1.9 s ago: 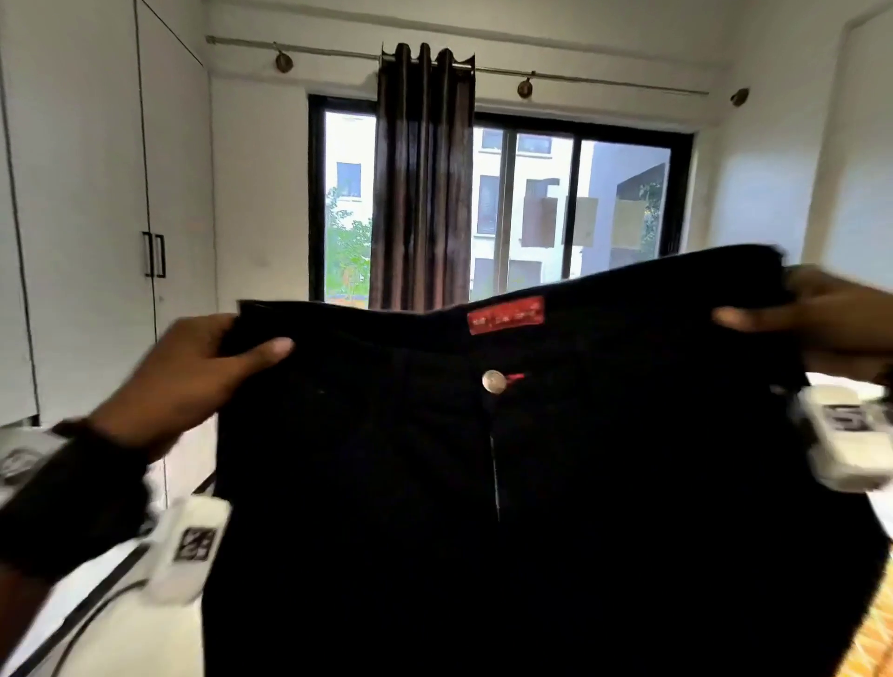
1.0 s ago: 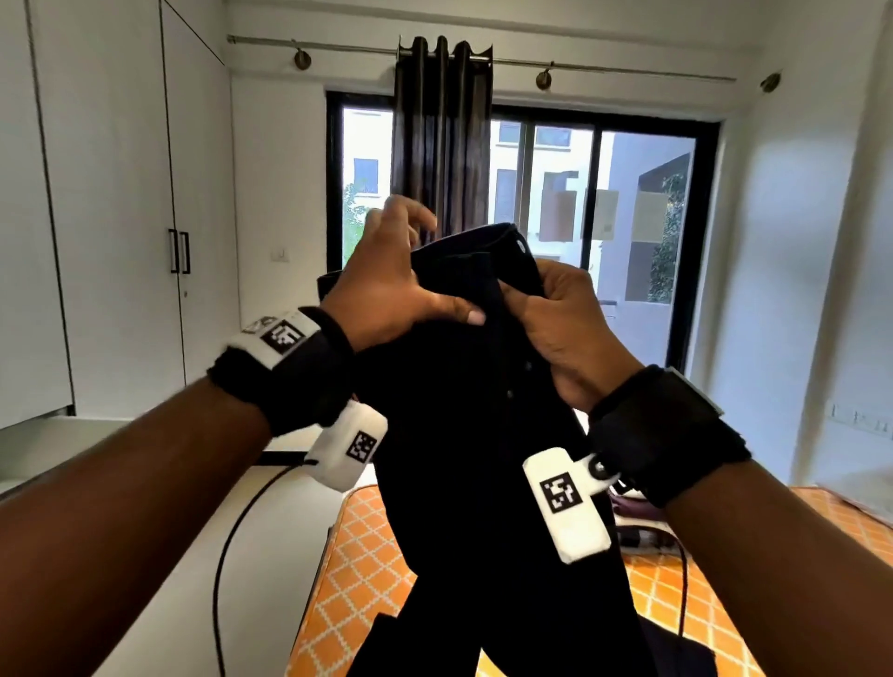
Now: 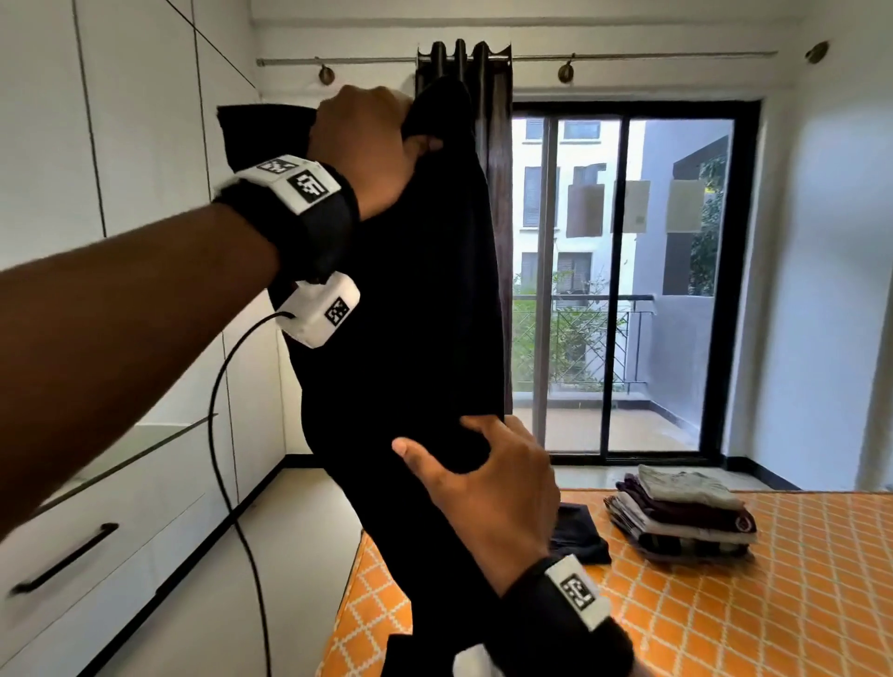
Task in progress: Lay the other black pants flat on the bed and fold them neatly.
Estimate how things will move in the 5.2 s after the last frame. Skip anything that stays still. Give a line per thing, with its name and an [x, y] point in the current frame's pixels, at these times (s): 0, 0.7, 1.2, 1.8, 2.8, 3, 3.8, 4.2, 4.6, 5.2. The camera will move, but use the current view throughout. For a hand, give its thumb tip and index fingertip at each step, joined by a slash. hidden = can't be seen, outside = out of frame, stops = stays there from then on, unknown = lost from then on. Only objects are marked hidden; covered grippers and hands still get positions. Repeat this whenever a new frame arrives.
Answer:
black pants: [405, 405] [430, 438] [501, 425] [774, 454] [541, 643] [533, 653] [530, 622] [498, 664] [535, 645] [505, 651]
left hand: [440, 129]/[411, 128] [354, 61]/[314, 69] [350, 167]/[311, 179] [526, 461]/[519, 474] [348, 642]/[331, 609] [366, 659]/[348, 596] outside/[418, 630] outside/[411, 629] outside/[351, 598] unknown
right hand: [407, 443]/[452, 424] [550, 483]/[550, 450] [603, 383]/[610, 432] [792, 334]/[887, 348] outside/[453, 647] outside/[427, 651] outside/[469, 611] outside/[510, 593] outside/[509, 651] outside/[454, 668]

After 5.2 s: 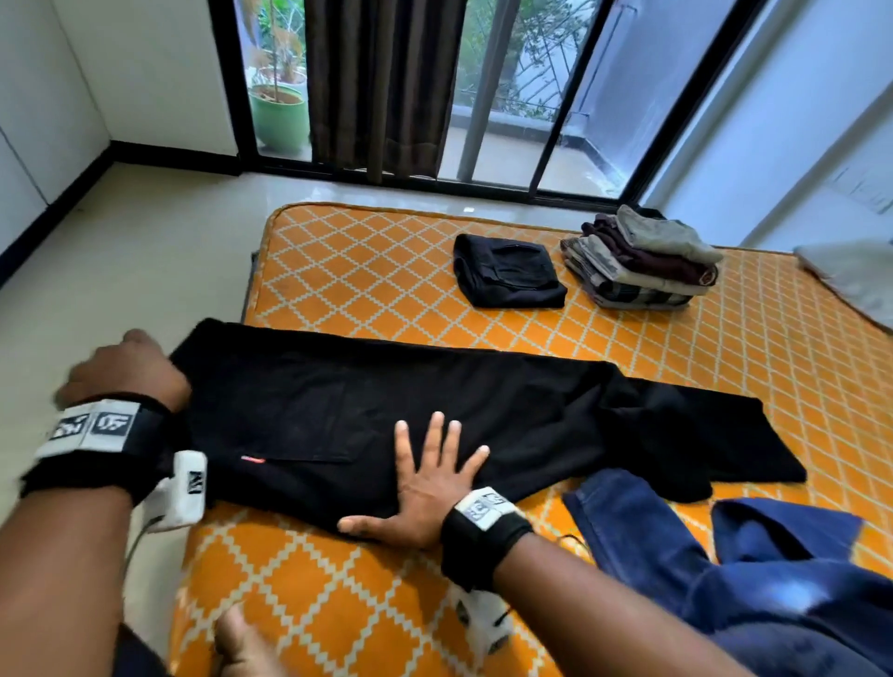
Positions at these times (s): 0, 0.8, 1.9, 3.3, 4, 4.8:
black pants: [474, 412] [490, 416] [564, 404] [570, 398] [582, 401] [576, 394]
right hand: [344, 525]/[406, 424] [657, 434]/[686, 414] [712, 410]/[710, 424] [778, 379]/[762, 386] [802, 421]/[778, 419] [793, 435]/[792, 468]

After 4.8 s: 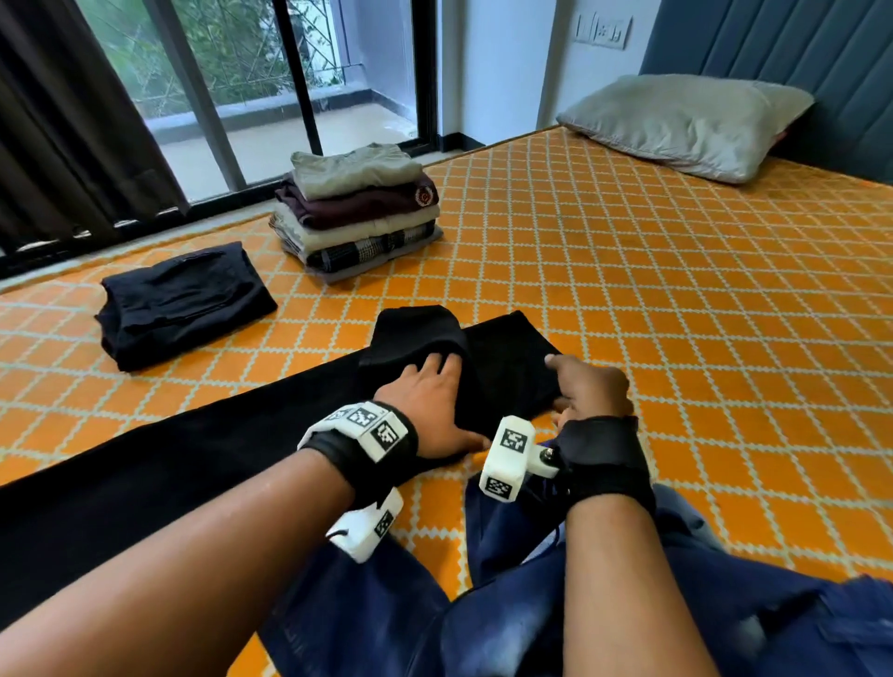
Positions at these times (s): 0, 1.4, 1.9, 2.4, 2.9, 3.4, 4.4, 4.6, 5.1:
black pants: [251, 440] [219, 496] [178, 503] [176, 503] [241, 489] [255, 482] [253, 477] [255, 478] [254, 471]
blue jeans: [544, 607] [504, 648] [421, 612] stops
left hand: [487, 441]/[454, 355] [372, 604]/[389, 586] [294, 587]/[272, 562] [268, 591]/[304, 542] [237, 411]/[229, 405] [242, 403]/[234, 389] [280, 549]/[240, 469] [286, 565]/[254, 433] [289, 569]/[254, 426]
right hand: [538, 347]/[569, 375] [460, 391]/[475, 394] [500, 397]/[526, 381] [369, 518]/[387, 447] [340, 540]/[330, 498] [342, 527]/[349, 504] [540, 369]/[553, 367] [471, 329]/[535, 301] [414, 361]/[404, 348]

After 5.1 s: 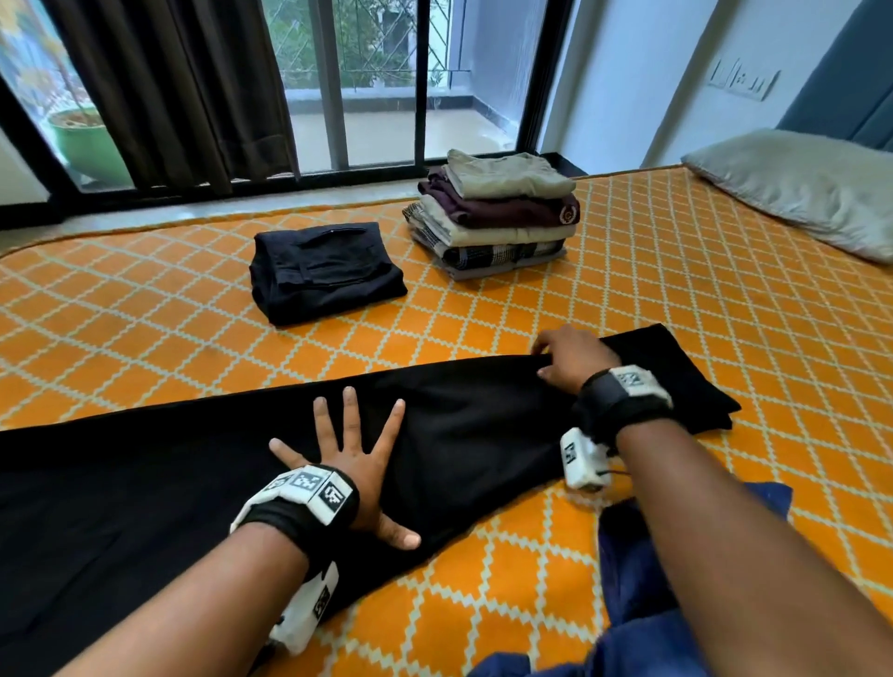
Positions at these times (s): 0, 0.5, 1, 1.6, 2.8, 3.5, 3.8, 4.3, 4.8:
black pants: [384, 447] [383, 451] [343, 462] [358, 462] [365, 450] [329, 455] [230, 481] [233, 485] [252, 492]
left hand: [417, 552]/[396, 404] [423, 553]/[391, 394] [327, 530]/[309, 397] [319, 538]/[311, 415] [631, 617]/[635, 458] [601, 333]/[569, 360] [433, 393]/[431, 382] [419, 442]/[375, 381] [430, 429]/[383, 345]
right hand: [543, 375]/[533, 360] [458, 389]/[453, 340] [584, 405]/[617, 351] [445, 481]/[466, 378] [657, 377]/[655, 395] [716, 317]/[698, 308] [581, 365]/[550, 358] [505, 408]/[544, 420] [546, 408]/[567, 419]

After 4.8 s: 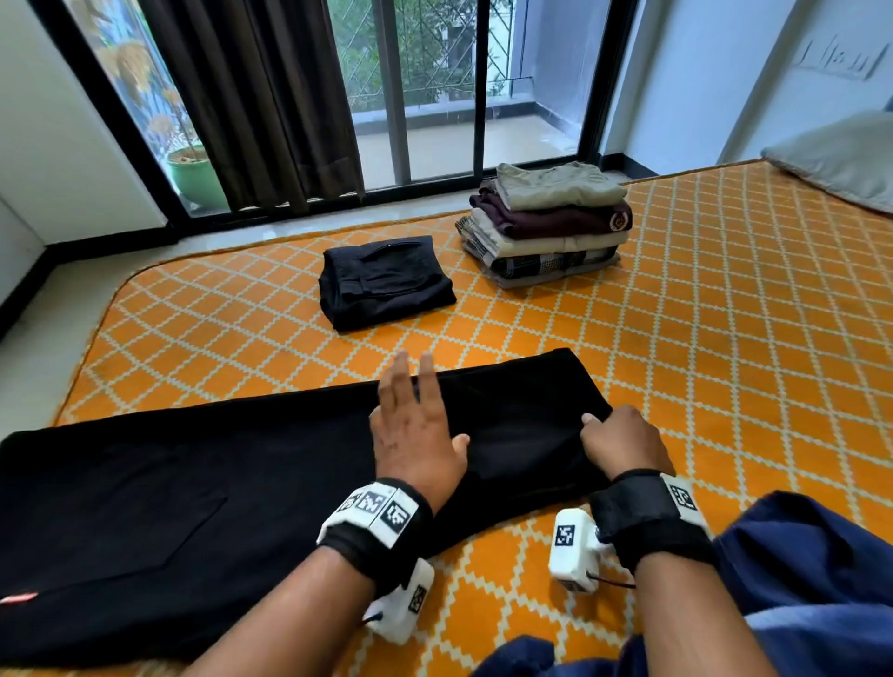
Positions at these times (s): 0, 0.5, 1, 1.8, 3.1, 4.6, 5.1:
black pants: [314, 475] [316, 469] [376, 509] [347, 497] [423, 481] [243, 503] [263, 515]
left hand: [469, 429]/[427, 350] [514, 463]/[483, 401] [451, 323]/[456, 344] [414, 468]/[370, 436] [484, 551]/[458, 400] [190, 503]/[253, 473] [227, 663]/[193, 471]
right hand: [588, 415]/[611, 427] [604, 391]/[617, 378] [556, 297]/[545, 300] [502, 470]/[528, 466] [472, 441]/[514, 468] [227, 566]/[238, 469] outside/[238, 511]

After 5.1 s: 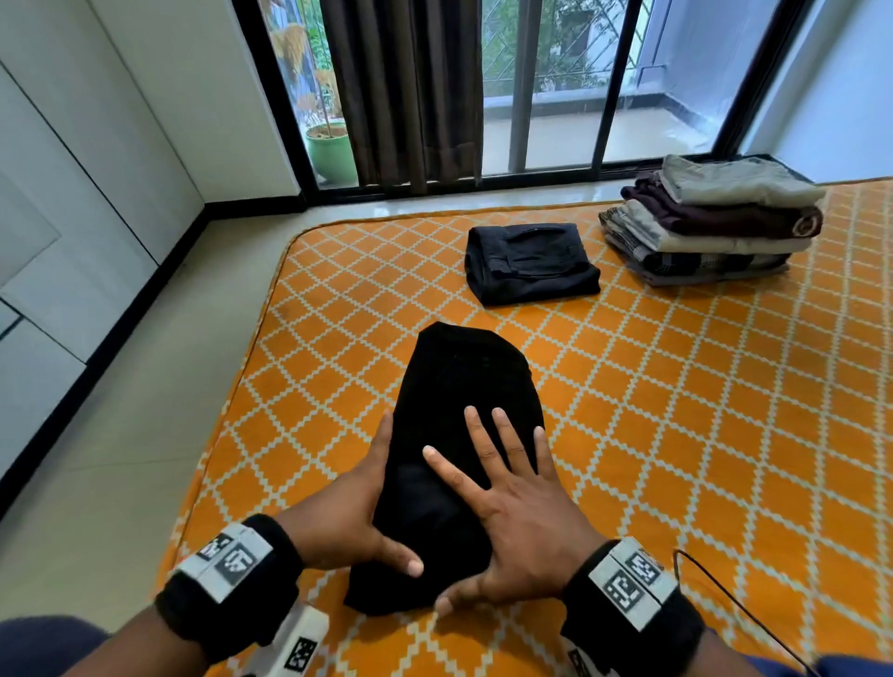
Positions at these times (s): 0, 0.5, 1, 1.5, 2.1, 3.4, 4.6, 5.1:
black pants: [453, 454] [459, 454] [475, 448] [474, 427] [483, 470] [517, 257] [543, 257] [537, 217]
left hand: [425, 570]/[393, 405] [462, 635]/[467, 457] [478, 525]/[460, 421] [390, 423]/[415, 414] [436, 413]/[384, 428] [470, 266]/[448, 247] [528, 315]/[485, 253] [490, 183]/[484, 184]
right hand: [441, 603]/[434, 445] [458, 488]/[524, 399] [485, 474]/[499, 429] [512, 483]/[463, 438] [480, 479]/[542, 414] [582, 255]/[585, 245] [609, 297]/[657, 258] [575, 185]/[608, 153]

